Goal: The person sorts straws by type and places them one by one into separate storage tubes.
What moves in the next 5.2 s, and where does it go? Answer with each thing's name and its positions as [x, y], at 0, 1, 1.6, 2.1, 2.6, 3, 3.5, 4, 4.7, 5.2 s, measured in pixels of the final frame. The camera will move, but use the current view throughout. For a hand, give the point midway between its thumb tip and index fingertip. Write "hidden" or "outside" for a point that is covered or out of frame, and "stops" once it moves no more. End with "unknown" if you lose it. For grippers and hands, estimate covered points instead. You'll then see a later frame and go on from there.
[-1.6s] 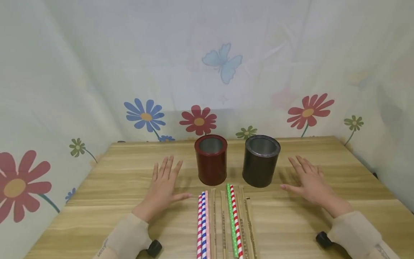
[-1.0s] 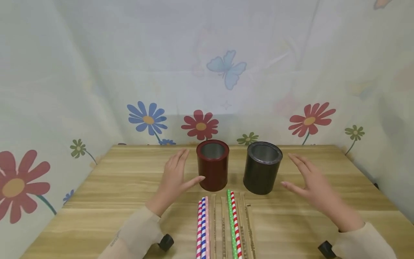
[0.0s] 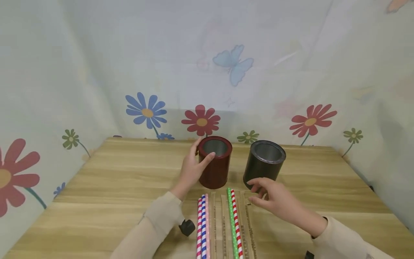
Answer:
red and white striped straw: [237, 224] [237, 226] [238, 225] [241, 223] [247, 212] [246, 178] [242, 126] [233, 119] [226, 137] [214, 142]
right hand: [242, 190] [230, 199] [224, 198] [225, 194] [233, 183] [239, 148] [243, 103] [236, 99] [225, 127] [222, 134]

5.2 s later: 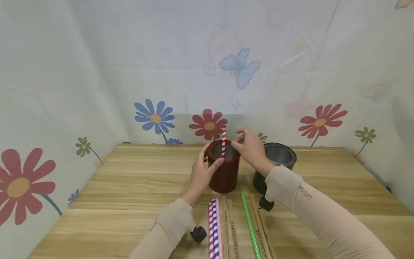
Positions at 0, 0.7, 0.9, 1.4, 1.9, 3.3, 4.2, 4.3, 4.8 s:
green dotted straw: [250, 226] [250, 226] [250, 226] [250, 226] [250, 226] [238, 228] [245, 225] [245, 225] [248, 222]
right hand: [230, 137] [237, 139] [239, 147] [239, 177] [239, 195] [229, 201] [230, 200] [230, 200] [232, 196]

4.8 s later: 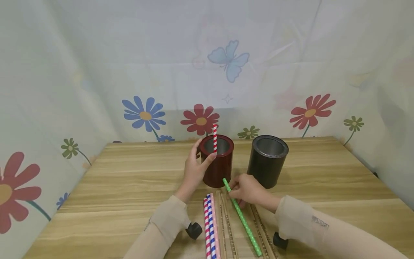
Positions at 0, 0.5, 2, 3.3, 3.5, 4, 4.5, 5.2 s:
green dotted straw: [242, 217] [244, 193] [231, 126] [218, 138] stops
right hand: [226, 191] [234, 168] [229, 116] [221, 136] [222, 135] [227, 136] [229, 144] [217, 174]

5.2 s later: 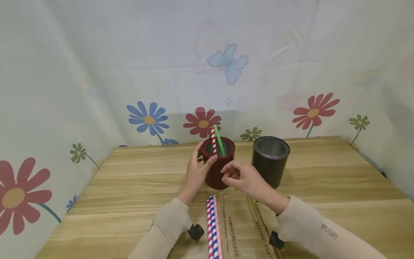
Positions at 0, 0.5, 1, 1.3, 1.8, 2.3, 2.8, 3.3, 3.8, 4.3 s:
light pink straw: [218, 227] [218, 227] [218, 227] [218, 227] [216, 228] [217, 228] [219, 228] [222, 224] [230, 221] [240, 184]
right hand: [218, 176] [213, 192] [211, 200] [211, 202] [211, 203] [208, 202] [205, 201] [207, 193] [213, 190] [225, 151]

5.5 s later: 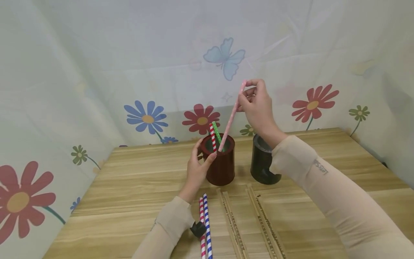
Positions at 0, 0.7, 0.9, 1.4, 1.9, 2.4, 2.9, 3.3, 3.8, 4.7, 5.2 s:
light pink straw: [233, 116] [231, 130] [230, 133] [229, 139] stops
blue and white striped straw: [208, 227] [208, 227] [208, 227] [208, 227] [208, 227] [208, 227] [208, 227] [208, 227] [208, 227] [209, 231] [217, 230]
right hand: [237, 91] [231, 112] [229, 118] [227, 129] [231, 127] [233, 138] [219, 164] [209, 186] [201, 197] [202, 202] [202, 202]

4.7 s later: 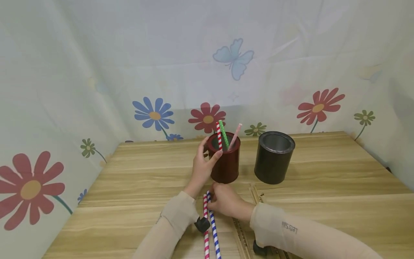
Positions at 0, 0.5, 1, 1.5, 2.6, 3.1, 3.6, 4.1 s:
blue and white striped straw: [213, 225] [222, 225] [225, 225] [229, 223] [241, 161] [242, 122] [239, 120] [236, 133]
right hand: [206, 198] [206, 198] [206, 198] [209, 194] [234, 130] [244, 100] [242, 101] [234, 118]

